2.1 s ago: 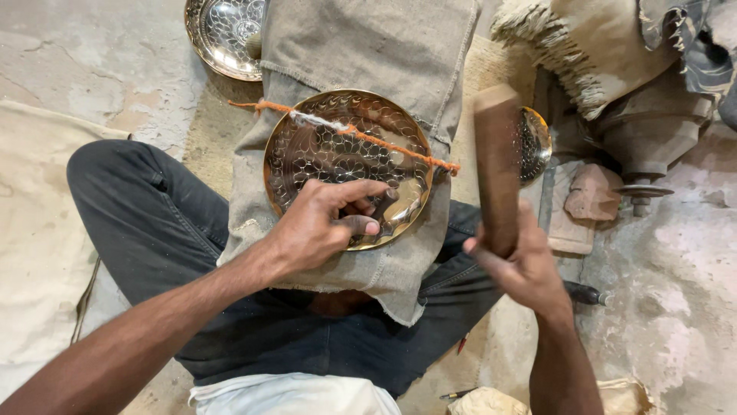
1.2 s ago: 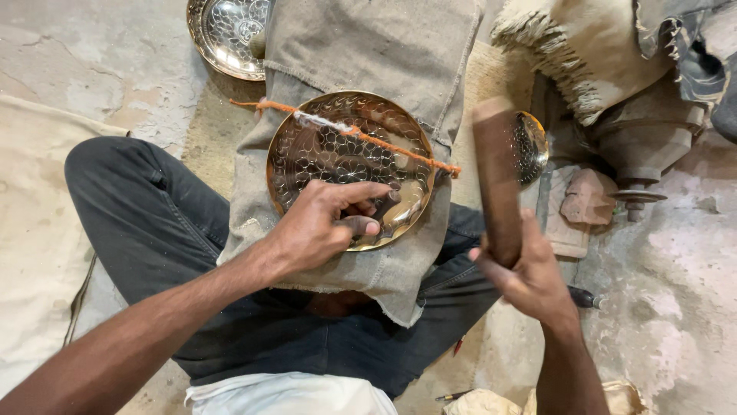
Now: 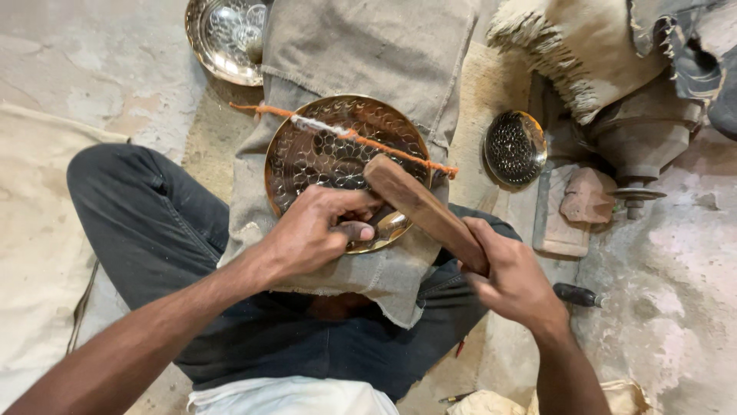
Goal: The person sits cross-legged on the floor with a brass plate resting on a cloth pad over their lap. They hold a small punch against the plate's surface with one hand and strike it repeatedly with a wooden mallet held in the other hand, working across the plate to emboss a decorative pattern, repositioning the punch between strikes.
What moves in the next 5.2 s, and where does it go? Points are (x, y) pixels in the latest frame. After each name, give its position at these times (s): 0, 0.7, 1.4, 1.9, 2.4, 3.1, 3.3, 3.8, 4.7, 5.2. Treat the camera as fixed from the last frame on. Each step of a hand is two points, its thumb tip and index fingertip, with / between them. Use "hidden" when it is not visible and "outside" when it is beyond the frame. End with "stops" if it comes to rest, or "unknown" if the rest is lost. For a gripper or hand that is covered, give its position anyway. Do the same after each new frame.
wooden mallet stick: (426, 214) (456, 105) (435, 279) (410, 283) (428, 275) (443, 281) (430, 276) (433, 278) (437, 276) (453, 268)
small metal punch: (379, 214) (330, 168) (360, 224) (359, 229) (359, 219) (361, 218) stops
left hand: (368, 232)/(385, 207) (329, 192)/(347, 154) (345, 244)/(372, 209) (344, 243)/(372, 210) (347, 240)/(373, 203) (347, 237)/(374, 203) (346, 236)/(372, 203) (350, 239)/(372, 202) stops
right hand: (466, 265)/(466, 221) (425, 194)/(451, 166) (427, 322)/(428, 289) (418, 327)/(417, 301) (431, 317)/(430, 297) (435, 325)/(438, 286) (429, 327)/(430, 297) (433, 322)/(433, 296) (440, 308)/(438, 287) (443, 318)/(440, 294)

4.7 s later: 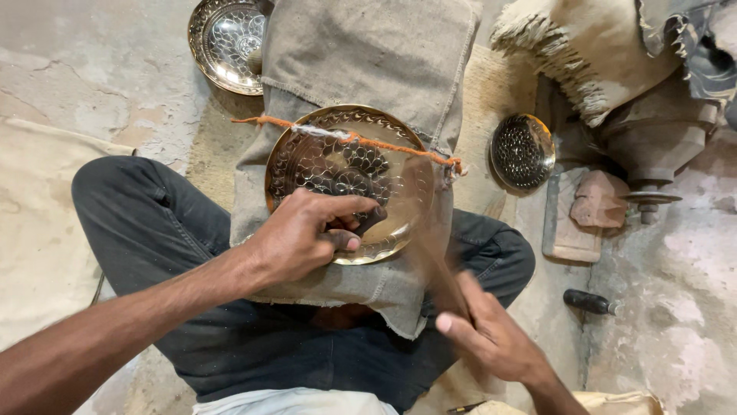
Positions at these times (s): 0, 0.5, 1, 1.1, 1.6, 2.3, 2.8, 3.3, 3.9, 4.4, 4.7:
wooden mallet stick: (443, 282) (460, 274) (432, 290) (458, 279) (457, 280) (439, 249) (483, 234) (446, 257) (502, 227) (444, 250) (492, 221)
small metal punch: (368, 221) (368, 222) (368, 226) (367, 226) (371, 226) (369, 219) (372, 217) (372, 220) (384, 229) (379, 232) (378, 220)
left hand: (359, 241)/(377, 203) (358, 245)/(378, 207) (355, 244)/(379, 206) (356, 245)/(379, 206) (360, 247)/(382, 208) (364, 239)/(376, 201) (365, 238)/(377, 201) (365, 237)/(379, 203) (373, 249)/(396, 214) (370, 249)/(394, 217) (372, 241)/(388, 205)
right hand: (447, 316)/(445, 294) (450, 326)/(447, 301) (438, 333)/(438, 306) (440, 333)/(438, 306) (458, 328)/(456, 301) (457, 293)/(454, 270) (456, 298)/(454, 275) (459, 305)/(454, 284) (462, 293)/(471, 262) (466, 290)/(473, 245) (467, 272)/(487, 234)

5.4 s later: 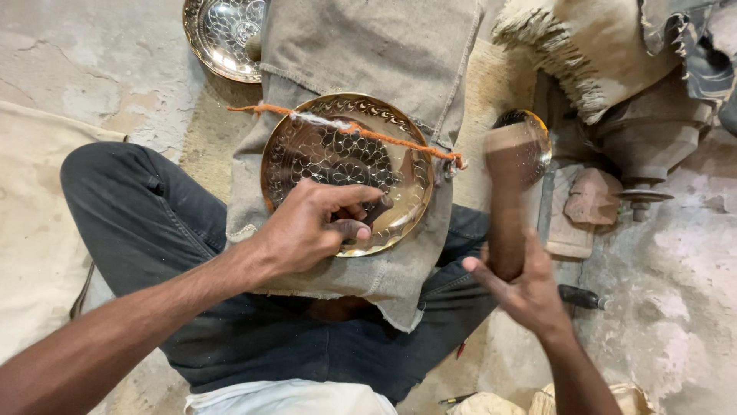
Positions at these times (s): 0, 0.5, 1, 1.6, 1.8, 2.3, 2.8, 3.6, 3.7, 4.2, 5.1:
wooden mallet stick: (509, 205) (453, 229) (446, 225) (438, 207) (539, 174) (433, 213) (444, 204) (447, 217) (446, 214) (528, 204) (470, 208)
small metal punch: (375, 211) (375, 214) (378, 214) (377, 213) (377, 210) (376, 210) (377, 208) (375, 211) (376, 213) (392, 224) (385, 216)
left hand: (369, 231)/(384, 194) (367, 233)/(384, 195) (369, 235)/(385, 196) (371, 234)/(383, 196) (374, 231)/(383, 191) (374, 228)/(383, 199) (371, 228)/(381, 193) (369, 231)/(378, 202) (370, 231)/(379, 201) (381, 244)/(403, 209) (383, 240)/(396, 202)
right hand: (467, 269)/(484, 242) (461, 279)/(479, 242) (451, 278)/(466, 237) (472, 260)/(481, 219) (472, 251)/(491, 213) (469, 265)/(473, 223) (474, 263)/(475, 224) (473, 270)/(470, 235) (472, 273)/(467, 233) (471, 267)/(491, 249) (484, 262)/(493, 230)

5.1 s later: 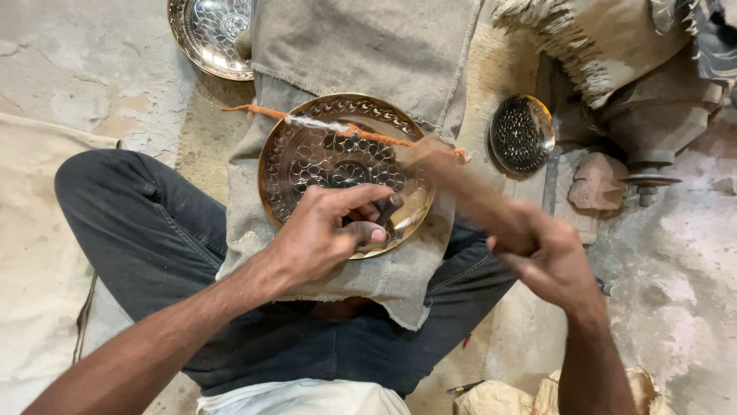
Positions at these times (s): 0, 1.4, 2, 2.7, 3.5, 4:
wooden mallet stick: (472, 198) (513, 178) (464, 117) (452, 253) (513, 231) (440, 260)
small metal punch: (387, 211) (393, 211) (346, 189) (378, 219) stops
left hand: (386, 235)/(398, 197) (384, 229)/(400, 193) (349, 218)/(358, 179) (358, 239)/(385, 203) (363, 236)/(384, 196) (364, 232)/(386, 192)
right hand: (488, 252)/(496, 220) (493, 258)/(500, 223) (431, 208)/(455, 177) (440, 303)/(453, 263) (460, 292)/(460, 271) (450, 302)/(447, 277)

